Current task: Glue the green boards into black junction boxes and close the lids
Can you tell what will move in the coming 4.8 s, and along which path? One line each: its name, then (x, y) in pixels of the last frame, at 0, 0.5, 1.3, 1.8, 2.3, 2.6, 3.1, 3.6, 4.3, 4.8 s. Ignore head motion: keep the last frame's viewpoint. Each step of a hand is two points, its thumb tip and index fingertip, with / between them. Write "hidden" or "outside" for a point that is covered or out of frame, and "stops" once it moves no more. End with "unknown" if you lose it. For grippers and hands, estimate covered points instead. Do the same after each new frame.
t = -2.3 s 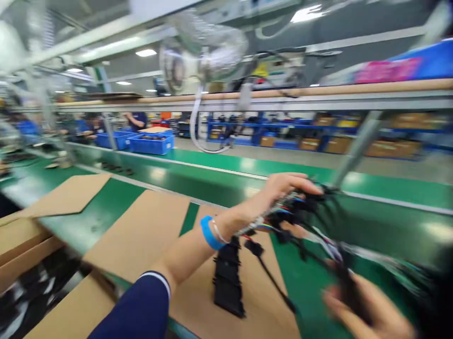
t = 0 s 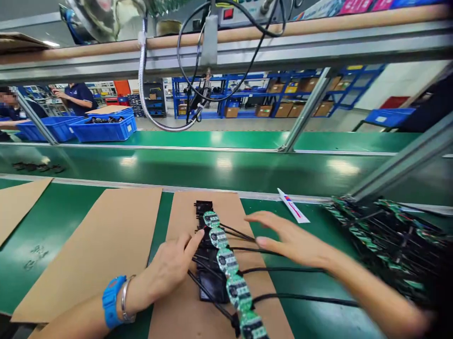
round green circuit board with black cables: (211, 219) (209, 213) (207, 205) stops
round green circuit board with black cables: (218, 237) (218, 237) (218, 237) (216, 244) (210, 217) stops
round green circuit board with black cables: (227, 262) (227, 262) (227, 262) (227, 262) (227, 262) (227, 262) (209, 231) stops
round green circuit board with black cables: (239, 291) (239, 291) (239, 291) (239, 291) (239, 291) (239, 291) (239, 291) (218, 291) (213, 256) (203, 252)
left hand: (179, 254)/(202, 232) (193, 265)/(209, 234) (190, 206)/(189, 209) (196, 248)/(196, 244) (188, 217)/(187, 220) (191, 235)/(194, 231) (189, 233)/(189, 237) (197, 274)/(201, 270) (182, 252)/(181, 258) (174, 248)/(173, 253)

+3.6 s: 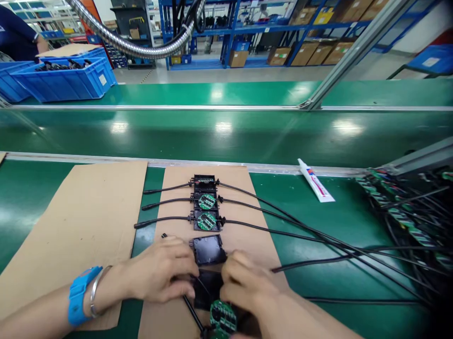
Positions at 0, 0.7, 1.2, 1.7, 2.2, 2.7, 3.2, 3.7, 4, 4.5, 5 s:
round green circuit board with black cables: (223, 318) (214, 253) (201, 248) (206, 246) stops
round green circuit board with black cables: outside outside outside outside (217, 294) (208, 291) hidden hidden hidden hidden hidden
white glue tube: (316, 182) (316, 182) (316, 182) (316, 182) (316, 182) (316, 182) (316, 182) (316, 182) (316, 182) (287, 178) (203, 160)
left hand: (193, 278)/(198, 271) (174, 247)/(173, 254) (163, 244)/(162, 250) (177, 292)/(187, 294) (147, 297)/(156, 300) (144, 294)/(142, 307) (177, 181)/(178, 184) (174, 186)/(172, 189) (177, 193)/(172, 191) (218, 190)/(215, 190) (212, 159)/(201, 171)
right hand: (228, 310)/(230, 297) (239, 244)/(235, 252) (232, 258)/(226, 262) (258, 337)/(256, 336) (252, 280)/(258, 293) (247, 290)/(249, 300) (243, 183)/(238, 185) (244, 185)/(239, 186) (247, 186)/(242, 184) (282, 173)/(287, 179) (214, 167)/(189, 148)

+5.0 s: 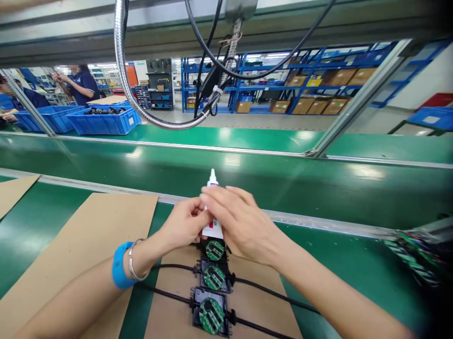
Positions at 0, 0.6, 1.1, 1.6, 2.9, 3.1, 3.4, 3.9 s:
white glue tube: (212, 209) (219, 199) (216, 201) (224, 207) (220, 219) (227, 220) (232, 222) (227, 217)
left hand: (221, 210)/(210, 219) (206, 262)/(215, 242) (206, 261)/(215, 242) (205, 260)/(213, 242) (196, 293)/(218, 270) stops
right hand: (223, 218)/(201, 199) (214, 184)/(213, 200) (210, 187)/(213, 203) (219, 192)/(221, 210) (212, 207)/(216, 225) (219, 209)/(222, 227) (224, 208)/(229, 228) (217, 204)/(221, 222)

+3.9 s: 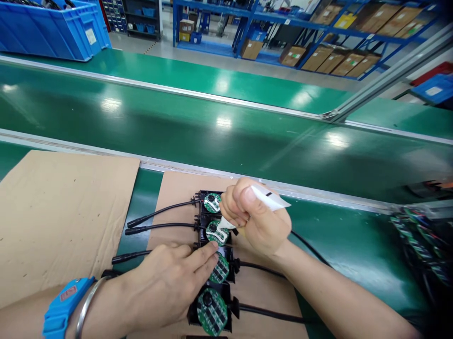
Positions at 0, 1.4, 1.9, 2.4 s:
white glue tube: (255, 205) (269, 270) (302, 325) hidden
left hand: (191, 282)/(219, 254) outside/(217, 301) (179, 330)/(193, 313) unknown
right hand: (244, 185)/(243, 212) (270, 246)/(266, 276) unknown

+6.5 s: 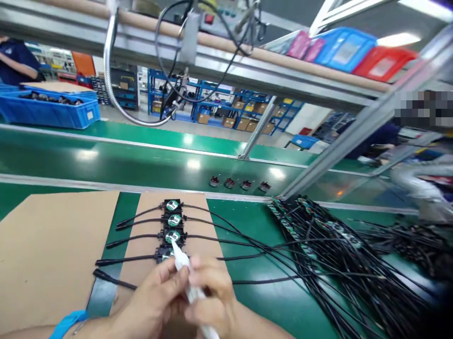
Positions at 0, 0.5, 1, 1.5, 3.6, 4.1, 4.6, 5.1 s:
round green circuit board with black cables: hidden (177, 296) (174, 286) (171, 281) hidden (170, 279) stops
black plastic junction box: hidden (169, 293) (169, 293) (170, 292) hidden (172, 287) stops
white glue tube: (193, 290) (234, 200) (239, 207) stops
left hand: (189, 267)/(196, 271) (190, 230)/(187, 228) (145, 290)/(147, 297) (149, 293)/(151, 301) unknown

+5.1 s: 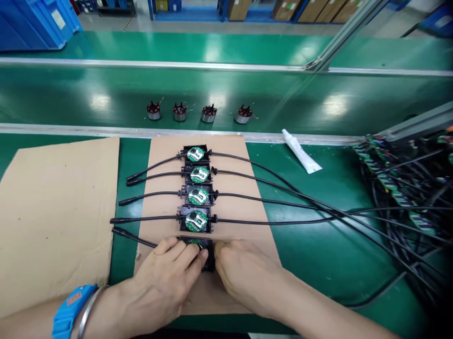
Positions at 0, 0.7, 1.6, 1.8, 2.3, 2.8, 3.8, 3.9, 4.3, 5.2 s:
left hand: (190, 285)/(207, 253) (167, 221)/(173, 220) (177, 221)/(182, 224) (180, 219)/(178, 229) (169, 222)/(168, 226) (184, 238)/(198, 229) (194, 243)/(206, 231) (195, 244)/(206, 230) (187, 240)/(203, 227) (178, 238)/(189, 232)
right hand: (227, 260)/(224, 272) (229, 222)/(220, 219) (213, 241)/(199, 222) (214, 239)/(198, 220) (212, 240)/(201, 233) (219, 237)/(209, 231) (227, 231)/(219, 232) (226, 229)/(220, 234) (224, 222)/(215, 228) (202, 223)/(201, 230)

